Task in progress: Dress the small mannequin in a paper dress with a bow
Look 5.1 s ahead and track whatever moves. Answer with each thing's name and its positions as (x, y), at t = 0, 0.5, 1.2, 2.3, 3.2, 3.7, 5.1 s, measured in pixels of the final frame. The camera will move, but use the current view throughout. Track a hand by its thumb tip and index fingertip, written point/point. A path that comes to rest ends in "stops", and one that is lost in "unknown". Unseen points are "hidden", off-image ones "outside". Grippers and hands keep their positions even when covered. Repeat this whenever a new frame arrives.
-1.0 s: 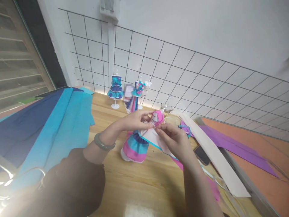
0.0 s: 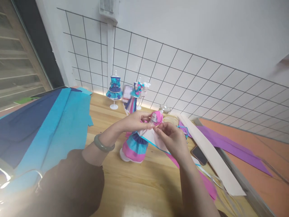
pale pink paper strip with blue trim: (153, 138) (149, 128) (152, 138) (152, 139) (151, 137) stops
left hand: (156, 127)/(158, 124) (155, 121)/(152, 122) (151, 125)/(153, 124) (155, 129)/(159, 121) (156, 128)/(161, 118) (155, 126)/(159, 115) (155, 128)/(162, 117)
right hand: (157, 128)/(158, 131) (152, 133)/(148, 131) (161, 125)/(157, 130) (156, 129)/(154, 134) (155, 128)/(157, 131) (155, 128)/(155, 133) (157, 127)/(158, 131)

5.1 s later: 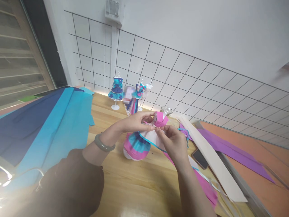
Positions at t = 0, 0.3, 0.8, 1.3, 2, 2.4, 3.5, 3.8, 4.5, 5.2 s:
pale pink paper strip with blue trim: (153, 138) (152, 137) (152, 138) (153, 138) (153, 138) (153, 128) (152, 135) (153, 138) stops
left hand: (157, 129)/(164, 119) (159, 129)/(163, 117) (156, 129)/(161, 118) (153, 129)/(162, 117) (157, 130)/(162, 118) (154, 120)/(156, 110) (155, 126)/(160, 116) (156, 128)/(161, 116) stops
right hand: (158, 128)/(159, 133) (158, 129)/(159, 134) (157, 132)/(153, 134) (156, 129)/(155, 132) (155, 129)/(159, 134) (157, 130)/(160, 124) (160, 125)/(156, 132) (158, 128)/(159, 135) (156, 129)/(158, 136) (158, 132)/(156, 136)

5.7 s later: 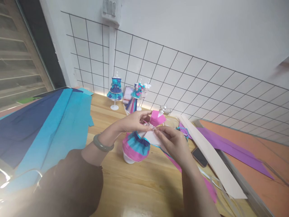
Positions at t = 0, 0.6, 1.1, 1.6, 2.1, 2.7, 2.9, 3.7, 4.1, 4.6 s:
pale pink paper strip with blue trim: (153, 137) (153, 138) (151, 131) (145, 126) (150, 132) (149, 134) (149, 134) (152, 137) stops
left hand: (154, 130)/(160, 115) (153, 130)/(162, 116) (154, 124)/(157, 115) (150, 118)/(151, 112) (152, 125)/(157, 115) (153, 129)/(159, 116) (155, 128)/(159, 118) (154, 130)/(160, 118) (153, 130)/(161, 117) (160, 131)/(162, 120)
right hand: (156, 131)/(154, 133) (155, 129)/(156, 135) (157, 129)/(159, 123) (148, 134)/(144, 131) (159, 125)/(155, 125) (155, 127)/(156, 133) stops

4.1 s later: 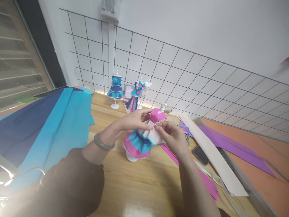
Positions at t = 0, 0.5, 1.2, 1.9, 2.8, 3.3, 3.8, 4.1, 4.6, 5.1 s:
left hand: (154, 129)/(162, 116) (161, 130)/(163, 118) (158, 129)/(163, 115) (156, 129)/(161, 115) (156, 128)/(161, 112) (157, 128)/(162, 121) (159, 129)/(163, 115) (160, 129)/(163, 115) (160, 131)/(162, 119) (159, 129)/(162, 116)

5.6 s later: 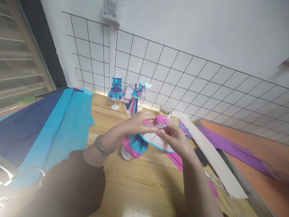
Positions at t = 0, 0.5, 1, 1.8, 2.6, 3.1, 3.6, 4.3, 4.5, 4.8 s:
pale pink paper strip with blue trim: (156, 140) (154, 138) (153, 137) (155, 138) (156, 137) (152, 137) (149, 137) (150, 138) stops
left hand: (159, 131)/(160, 124) (154, 128)/(160, 121) (154, 126)/(154, 108) (156, 128)/(158, 109) (157, 130)/(163, 116) (155, 128)/(160, 114) (155, 127)/(159, 116) (153, 129)/(156, 126) (155, 129)/(159, 124) (156, 129)/(158, 127)
right hand: (157, 130)/(155, 129) (157, 131)/(157, 135) (157, 131)/(154, 134) (157, 129)/(158, 133) (158, 129)/(160, 133) (156, 130)/(158, 134) (155, 133)/(154, 138) (156, 131)/(153, 134) (156, 131)/(151, 133) (156, 130)/(155, 132)

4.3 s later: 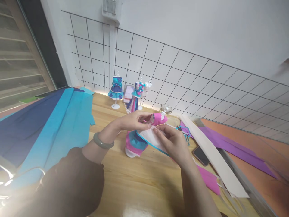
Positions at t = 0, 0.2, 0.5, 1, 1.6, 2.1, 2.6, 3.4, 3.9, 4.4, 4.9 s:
small mannequin in pink and blue paper dress: (142, 137) (143, 138) (143, 138) (144, 139) (144, 136) (143, 140) (142, 137) (150, 134) (151, 136) (149, 136) (148, 137)
pale pink paper strip with blue trim: (151, 137) (151, 137) (153, 137) (153, 137) (154, 132) (149, 128) (151, 123) (158, 134) (160, 134) (156, 133) (154, 124)
left hand: (154, 128)/(156, 125) (155, 128)/(160, 124) (156, 128)/(159, 126) (157, 128)/(160, 127) (158, 122)/(159, 121) (155, 121)/(155, 112) (151, 117)/(150, 112) (162, 126)/(163, 111) (160, 125)/(158, 108) (159, 125)/(158, 109) (154, 116)/(147, 105)
right hand: (156, 130)/(154, 133) (156, 131)/(152, 132) (157, 129)/(156, 131) (158, 128)/(158, 131) (161, 126)/(161, 125) (155, 130)/(151, 126) (151, 133)/(147, 131) (160, 126)/(166, 111) (166, 124)/(168, 110) (164, 124)/(170, 109) (165, 123)/(163, 115)

